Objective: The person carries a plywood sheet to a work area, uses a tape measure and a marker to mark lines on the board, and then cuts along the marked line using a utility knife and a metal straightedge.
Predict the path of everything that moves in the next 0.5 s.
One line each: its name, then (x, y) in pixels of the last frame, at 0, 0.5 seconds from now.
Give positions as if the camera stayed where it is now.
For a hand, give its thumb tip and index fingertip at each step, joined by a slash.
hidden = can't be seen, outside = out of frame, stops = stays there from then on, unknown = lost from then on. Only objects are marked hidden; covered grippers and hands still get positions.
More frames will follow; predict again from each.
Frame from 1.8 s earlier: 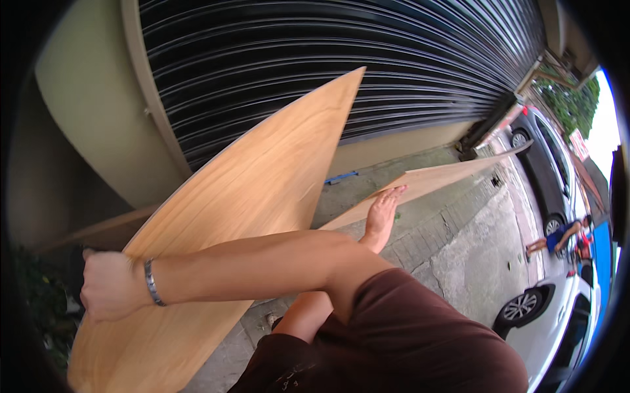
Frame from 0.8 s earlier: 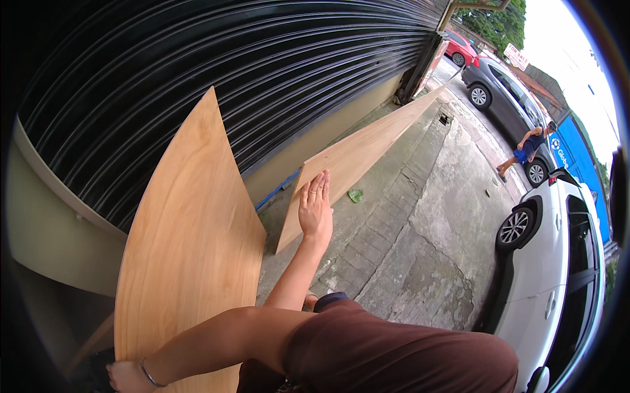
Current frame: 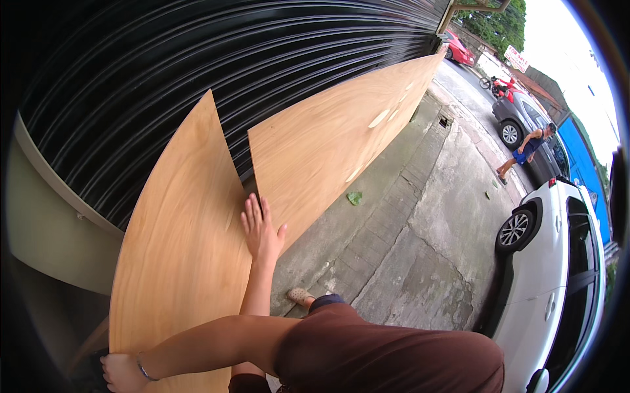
large plywood sheet: (179, 257) (176, 293)
left hand: (283, 225)/(262, 199) outside
right hand: (121, 390)/(116, 381) outside/(124, 387)

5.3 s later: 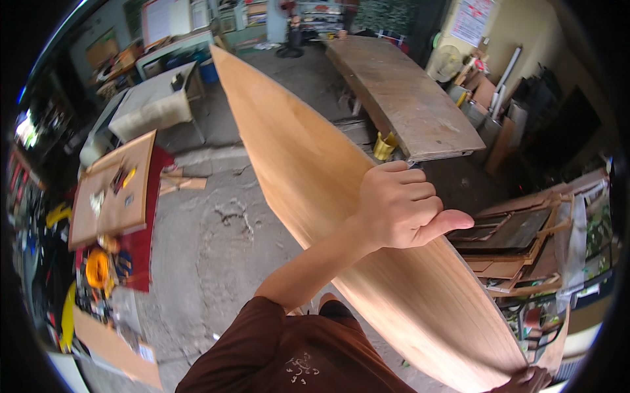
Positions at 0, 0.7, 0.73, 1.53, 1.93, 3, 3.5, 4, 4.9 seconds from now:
large plywood sheet: (349, 216) (316, 192) (313, 185) (317, 188) (332, 203) (383, 85) (422, 75) (464, 38) (399, 108)
left hand: (463, 228)/(413, 221) (315, 54)/(296, 64) (312, 52)/(294, 61) (309, 53)/(303, 60) (294, 59)/(299, 53) (307, 91)/(290, 73) outside outside (289, 111)/(288, 117)
right hand: (532, 371)/(530, 369) (405, 163)/(418, 207) (392, 151)/(406, 194) (334, 127)/(335, 152) (302, 71)/(313, 74) outside unknown

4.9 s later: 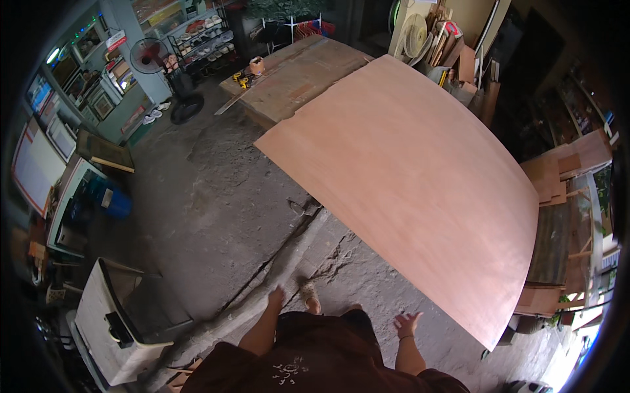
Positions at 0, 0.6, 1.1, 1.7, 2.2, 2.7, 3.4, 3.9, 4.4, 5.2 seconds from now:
large plywood sheet: (418, 187) (399, 159) (369, 122) (367, 221) stops
left hand: (279, 284)/(282, 289) (302, 199)/(303, 203) (284, 178)/(286, 183) (203, 231)/(207, 236) (192, 222)/(198, 224) (207, 231)/(209, 233) (191, 304)/(194, 306) (218, 285)/(222, 284) (260, 349)/(257, 345) outside
right hand: (421, 311)/(406, 312) (432, 301)/(424, 298) (414, 270)/(403, 272) (322, 224)/(329, 229) (221, 127)/(226, 129) (179, 139)/(186, 136) (126, 257)/(128, 253) (135, 323)/(135, 321) outside outside

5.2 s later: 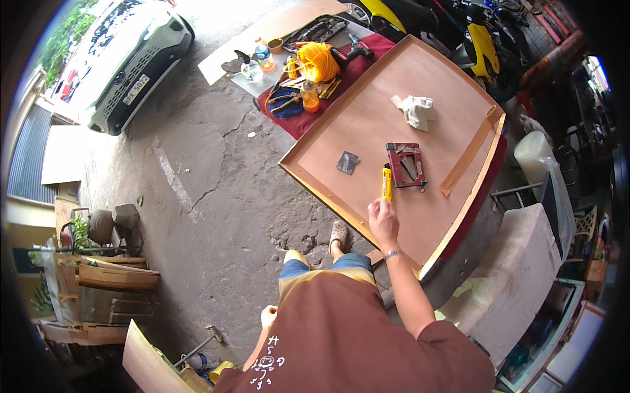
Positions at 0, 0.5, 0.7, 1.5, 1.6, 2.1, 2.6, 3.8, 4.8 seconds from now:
yellow utility knife: (387, 184) (374, 185) (363, 177) (361, 161) (360, 147) (369, 132) stops
yellow and black utility knife: (330, 88) (330, 88) (330, 88) (330, 88) (330, 88) (330, 88) (335, 102) (263, 97) (343, 321)
left hand: (281, 306)/(278, 310) (260, 213)/(259, 221) (264, 189)/(264, 198) (271, 169)/(268, 175) (268, 171)/(264, 177) (244, 158)/(244, 163) (274, 103)/(272, 106) (267, 106)/(270, 110) (332, 316)/(331, 316)
right hand: (368, 208)/(376, 204) (373, 201)/(380, 190) (360, 194)/(370, 183) (357, 168)/(366, 166) (359, 156)/(360, 155) (357, 117)/(361, 115) (337, 104)/(351, 102) (272, 122)/(279, 122) (316, 353)/(325, 352)

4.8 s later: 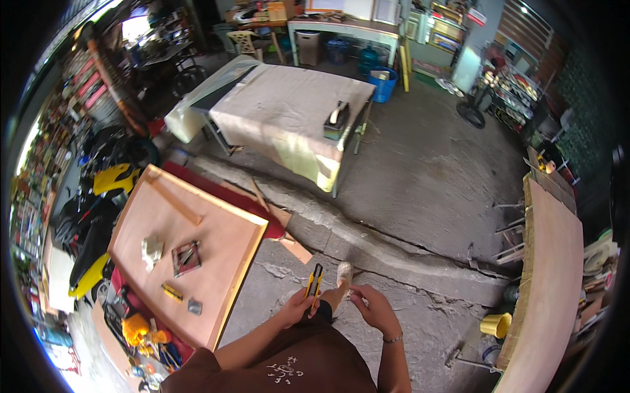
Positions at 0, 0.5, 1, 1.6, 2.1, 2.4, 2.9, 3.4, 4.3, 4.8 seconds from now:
yellow and black utility knife: (314, 284) (396, 179) (430, 163) (472, 131) (496, 129) (506, 123) (538, 157) (542, 172) (482, 231) (449, 287)
yellow and black tape measure: hidden (542, 161) (542, 161) (542, 161) (540, 166) (548, 179) (541, 161) (539, 179) (472, 228) (438, 278)
left hand: (314, 296)/(320, 294) (392, 184)/(396, 189) (428, 171)/(429, 173) (471, 135)/(472, 142) (496, 135)/(494, 136) (506, 129)/(503, 129) (534, 161)/(539, 168) (535, 176)/(539, 189) (470, 217)/(464, 238) (438, 266)/(426, 286)
right hand: (354, 298)/(353, 289) (408, 304)/(412, 306) (391, 304)/(390, 308) (520, 173)/(524, 176) (536, 165)/(544, 170) (551, 182)/(548, 182) (542, 161)/(540, 169) (531, 185)/(533, 186) (449, 208)/(447, 209) (431, 268)/(434, 269)

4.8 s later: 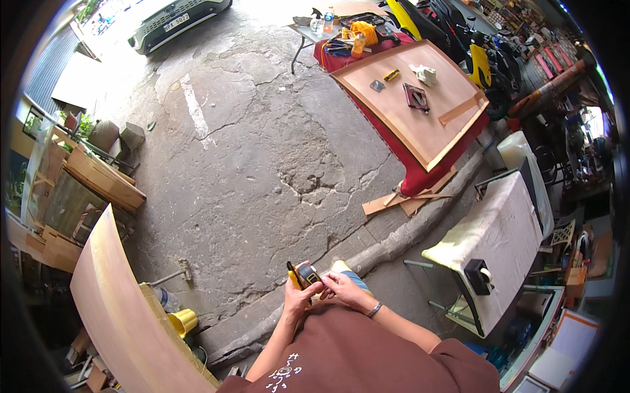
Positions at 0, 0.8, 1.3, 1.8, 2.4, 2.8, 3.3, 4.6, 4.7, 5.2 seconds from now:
yellow and black utility knife: (295, 278) (241, 139) (239, 69) (257, 40) (269, 34) (270, 34) (272, 32) (315, 85) (319, 98) (339, 96)
yellow and black tape measure: (309, 277) (248, 131) (247, 64) (263, 38) (275, 33) (276, 33) (280, 31) (325, 88) (327, 102) (344, 100)
left hand: (320, 283)/(307, 264) (250, 128)/(247, 130) (244, 62)/(245, 67) (260, 36)/(259, 42) (275, 30)/(271, 38) (277, 30)/(273, 38) (280, 30)/(278, 36) (320, 87)/(330, 101) (323, 100)/(333, 115) (342, 99)/(350, 113)
right hand: (322, 278)/(317, 282) (317, 88)/(314, 93) (332, 27)/(334, 30) (366, 31)/(375, 26) (373, 38)/(378, 30) (370, 46)/(374, 36) (376, 37)/(379, 36) (309, 171)/(310, 176) (316, 197)/(312, 202) (341, 167)/(333, 172)

